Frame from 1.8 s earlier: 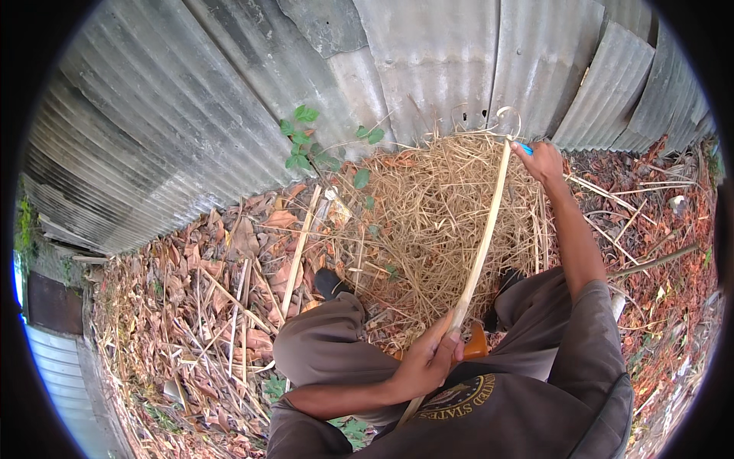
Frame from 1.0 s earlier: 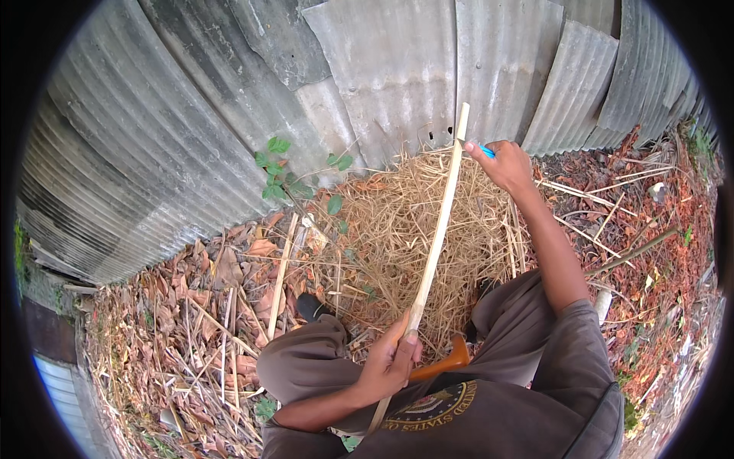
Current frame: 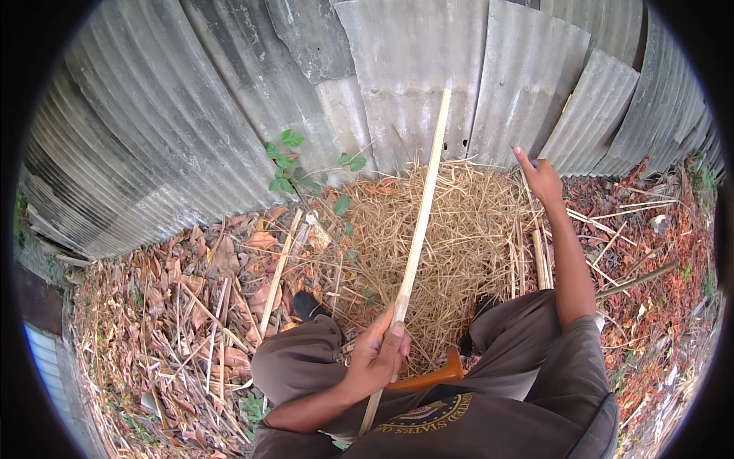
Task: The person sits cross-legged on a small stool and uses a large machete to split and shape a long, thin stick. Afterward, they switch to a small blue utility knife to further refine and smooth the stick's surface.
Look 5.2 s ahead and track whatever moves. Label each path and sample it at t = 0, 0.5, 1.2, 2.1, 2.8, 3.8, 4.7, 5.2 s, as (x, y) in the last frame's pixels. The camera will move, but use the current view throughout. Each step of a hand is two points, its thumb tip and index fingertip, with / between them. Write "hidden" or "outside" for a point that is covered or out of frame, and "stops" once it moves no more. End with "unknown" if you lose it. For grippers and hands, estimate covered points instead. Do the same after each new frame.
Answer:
long thin bamboo stick: (412, 265) (386, 275) (396, 278) (452, 302) (390, 284) (409, 291) (395, 281) (401, 283)
small blue utility knife: (533, 164) (417, 269) (423, 244) (508, 160) (431, 243) (445, 200) (419, 270) (427, 247)
left hand: (401, 332)/(402, 301) (385, 302)/(391, 282) (398, 308)/(405, 293) (431, 361)/(433, 330) (388, 310)/(394, 289) (407, 321)/(419, 318) (390, 315)/(394, 293) (396, 324)/(402, 304)
right hand: (516, 153)/(530, 179) (403, 288)/(438, 269) (408, 262)/(440, 243) (488, 158)/(512, 174) (416, 253)/(444, 249) (431, 206)/(460, 212) (405, 283)/(437, 272) (410, 263)/(444, 256)

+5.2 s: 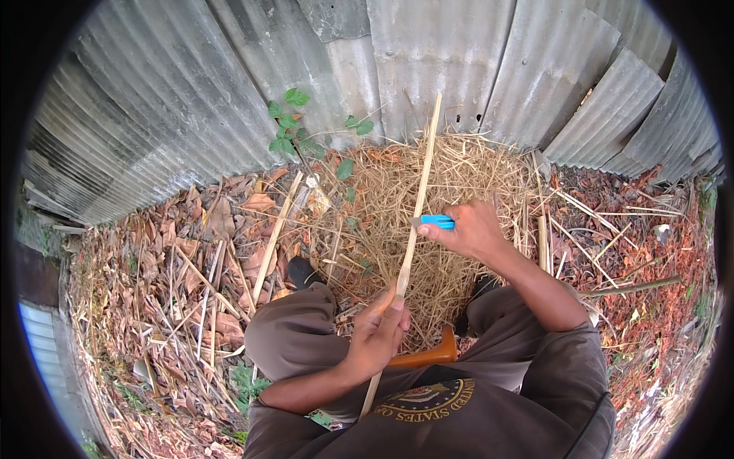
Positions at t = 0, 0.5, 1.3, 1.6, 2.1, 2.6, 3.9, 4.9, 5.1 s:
long thin bamboo stick: (407, 258) (420, 266) (428, 263) (400, 250) (402, 252) (414, 261) (424, 272) (411, 270) (418, 271)
small blue utility knife: (437, 221) (456, 194) (535, 155) (430, 248) (431, 237) (445, 208) (464, 179) (440, 224) (464, 187)
left hand: (399, 302)/(407, 281) (407, 317)/(412, 289) (410, 328)/(416, 298) (393, 301)/(402, 282) (402, 301)/(403, 270) (406, 309)/(407, 276) (411, 330)/(412, 294) (405, 326)/(407, 292) (407, 330)/(406, 295)
right hand: (419, 237)/(453, 233) (436, 207)/(471, 212) (519, 140)/(529, 170) (416, 262)/(450, 247) (417, 252)/(451, 229) (424, 229)/(462, 221) (447, 186)/(476, 196) (429, 225)/(465, 227) (445, 196)/(476, 208)

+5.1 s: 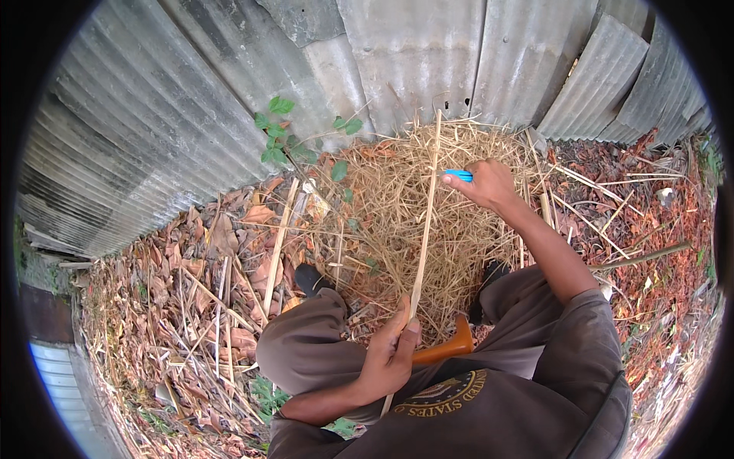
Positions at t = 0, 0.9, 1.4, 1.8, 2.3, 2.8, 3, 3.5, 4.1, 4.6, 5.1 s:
long thin bamboo stick: (421, 266) (447, 265) (436, 249) (432, 256) (461, 266) (402, 247) (403, 246) (415, 256) (436, 261) (450, 273) (446, 268)
small blue utility knife: (459, 174) (467, 170) (473, 167) (461, 195) (512, 130) (462, 196) (426, 236) (439, 184) (470, 147) (507, 126) (484, 129)
left hand: (416, 328)/(412, 292) (431, 346)/(430, 309) (423, 332)/(417, 294) (421, 336)/(418, 301) (436, 352)/(437, 316) (396, 300)/(396, 267) (398, 295)/(395, 262) (411, 308)/(405, 272) (426, 328)/(423, 289) (433, 346)/(436, 307) (425, 324)/(431, 299)
right hand: (440, 187)/(473, 195) (537, 112)/(550, 142) (454, 175)/(486, 179) (449, 196)/(481, 197) (502, 120)/(522, 141) (449, 206)/(477, 204) (412, 259)/(449, 240) (423, 202)/(457, 198) (456, 148)/(487, 165) (498, 118)/(524, 141) (465, 130)/(482, 149)

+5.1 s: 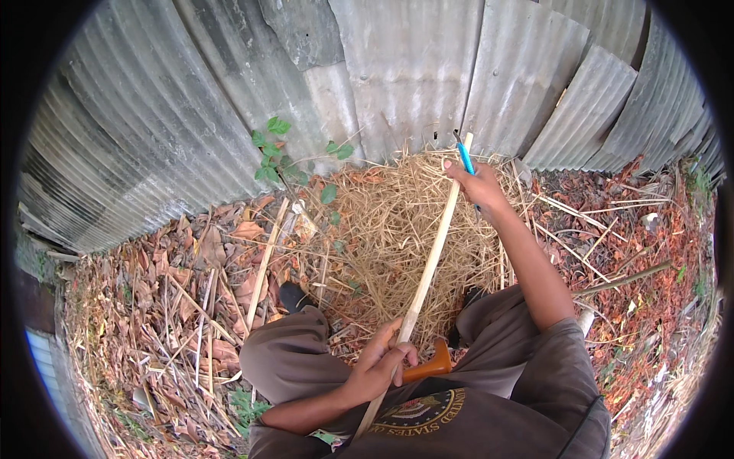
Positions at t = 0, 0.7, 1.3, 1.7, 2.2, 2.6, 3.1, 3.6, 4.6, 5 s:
long thin bamboo stick: (423, 289) (366, 282) (376, 283) (369, 279) (385, 284) (374, 283) (382, 284) (447, 309) (376, 275) (374, 280)
small blue utility knife: (466, 160) (401, 234) (404, 244) (392, 277) (415, 227) (396, 286) (406, 258) (513, 163) (398, 278) (396, 284)
left hand: (401, 341)/(408, 319) (363, 300)/(371, 300) (378, 302)/(385, 307) (386, 313)/(381, 307) (402, 330)/(391, 324) (393, 326)/(382, 319) (401, 337)/(388, 331) (431, 384)/(419, 375) (391, 322)/(383, 312) (393, 325)/(384, 321)
right hand: (448, 161)/(463, 179) (385, 255)/(415, 241) (386, 266)/(422, 246) (381, 301)/(418, 272) (395, 252)/(433, 240) (384, 307)/(418, 277) (396, 266)/(432, 254) (497, 149)/(513, 174) (384, 299)/(419, 271) (385, 292)/(422, 273)

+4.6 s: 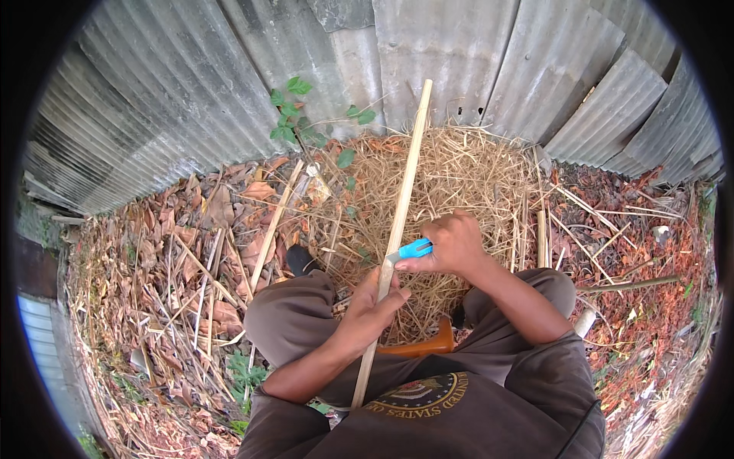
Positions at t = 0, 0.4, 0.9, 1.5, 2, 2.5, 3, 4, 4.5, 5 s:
long thin bamboo stick: (395, 243) (391, 248) (418, 263) (391, 246) (386, 250) (388, 255) (387, 255) (399, 250) (438, 285) (383, 265)
small blue utility knife: (415, 249) (413, 255) (468, 169) (490, 174) (412, 264) (407, 271) (426, 229) (424, 240) (531, 144) (429, 240)
left hand: (405, 295)/(397, 283) (406, 298)/(397, 292) (424, 328)/(414, 315) (399, 304)/(394, 299) (395, 297)/(388, 291) (404, 302)/(394, 291) (399, 309)/(391, 299) (403, 314)/(396, 300) (425, 345)/(418, 333) (391, 294)/(389, 286)
right hand: (399, 270)/(437, 244) (400, 262)/(439, 247) (451, 173)/(480, 186) (468, 165)/(484, 193) (393, 284)/(433, 261) (392, 285)/(430, 264) (410, 235)/(438, 236) (410, 248)/(444, 238) (530, 132)/(525, 166) (412, 250)/(444, 245)

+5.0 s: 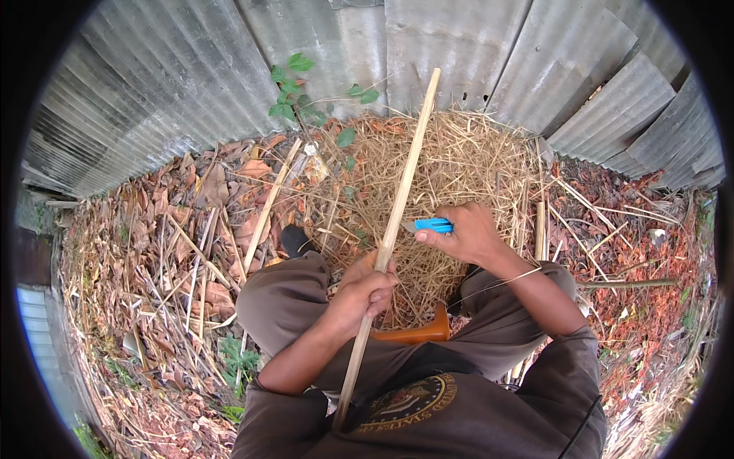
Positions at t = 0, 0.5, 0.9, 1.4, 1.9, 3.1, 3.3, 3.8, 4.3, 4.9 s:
long thin bamboo stick: (385, 249) (398, 254) (393, 253) (407, 252) (432, 266) (395, 241) (396, 240) (411, 249) (407, 254) (393, 250)
small blue utility knife: (432, 225) (429, 215) (418, 238) (441, 205) (492, 161) (416, 245) (420, 230) (448, 188) (536, 143) (416, 253)
left hand: (393, 279)/(391, 270) (408, 285)/(407, 270) (406, 282)/(403, 267) (414, 294)/(415, 272) (425, 327)/(429, 303) (401, 283)/(398, 277) (404, 283)/(399, 273) (417, 306)/(408, 293) (412, 308)/(405, 298) (401, 290)/(396, 281)
right hand: (415, 234)/(447, 230) (410, 229)/(446, 222) (402, 258)/(439, 238) (422, 224)/(459, 207) (479, 158)/(501, 169) (402, 270)/(443, 240) (407, 257)/(446, 224) (435, 196)/(472, 194) (517, 129)/(537, 160) (404, 275)/(446, 250)

